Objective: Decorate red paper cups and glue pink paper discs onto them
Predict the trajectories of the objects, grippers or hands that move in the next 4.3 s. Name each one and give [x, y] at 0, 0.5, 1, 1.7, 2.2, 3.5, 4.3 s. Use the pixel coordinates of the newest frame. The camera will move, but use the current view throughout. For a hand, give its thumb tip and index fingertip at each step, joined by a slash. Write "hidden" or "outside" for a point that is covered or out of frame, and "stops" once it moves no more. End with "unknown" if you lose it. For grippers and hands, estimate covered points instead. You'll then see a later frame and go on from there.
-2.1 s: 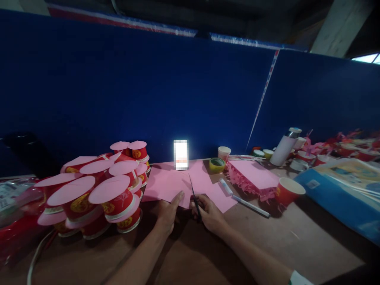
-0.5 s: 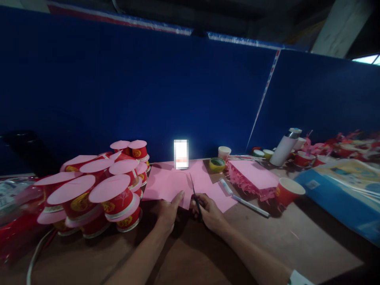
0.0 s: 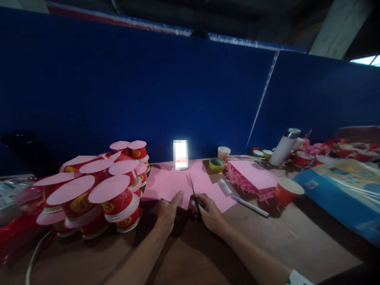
black-handled scissors: [195, 196] [195, 195] [195, 195] [195, 196] [196, 196] [204, 193] [209, 188]
pink paper sheet: [179, 188] [179, 189] [179, 189] [179, 189] [179, 189] [180, 188] [189, 194]
right hand: [192, 202]/[189, 200] [192, 203]/[190, 199] [193, 202]/[190, 199] [193, 203]/[189, 198] [192, 203]/[189, 198] [196, 196]/[198, 189] [199, 196]/[203, 185]

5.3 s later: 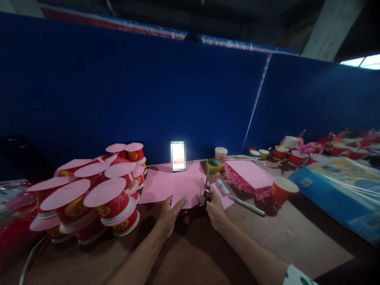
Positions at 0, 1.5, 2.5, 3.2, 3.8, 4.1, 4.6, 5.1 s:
black-handled scissors: [206, 189] [205, 190] [204, 188] [205, 187] [205, 186] [203, 188] [199, 193] [195, 194]
pink paper sheet: [186, 192] [186, 193] [186, 193] [185, 192] [180, 190] [178, 190] stops
left hand: [187, 197]/[184, 195] [187, 197]/[184, 195] [186, 196]/[183, 195] [187, 197]/[184, 195] [179, 194]/[176, 193] stops
right hand: [196, 196]/[202, 186] [195, 197]/[201, 186] [194, 197]/[200, 185] [196, 193]/[201, 182] [200, 187]/[206, 191] [199, 188]/[204, 191] [193, 200]/[194, 192] [192, 200]/[189, 197]

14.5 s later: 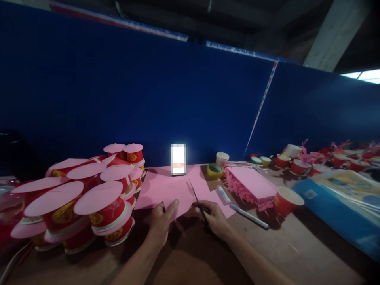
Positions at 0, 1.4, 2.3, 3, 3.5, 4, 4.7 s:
black-handled scissors: [198, 202] [198, 202] [199, 202] [199, 202] [200, 203] [192, 206] [192, 206]
pink paper sheet: [178, 197] [178, 197] [178, 196] [178, 196] [179, 196] [173, 199] [170, 197]
right hand: [195, 208]/[191, 205] [195, 208]/[192, 206] [195, 208]/[192, 205] [195, 208]/[192, 205] [196, 207]/[192, 205] [187, 213]/[185, 210] [188, 213]/[186, 212]

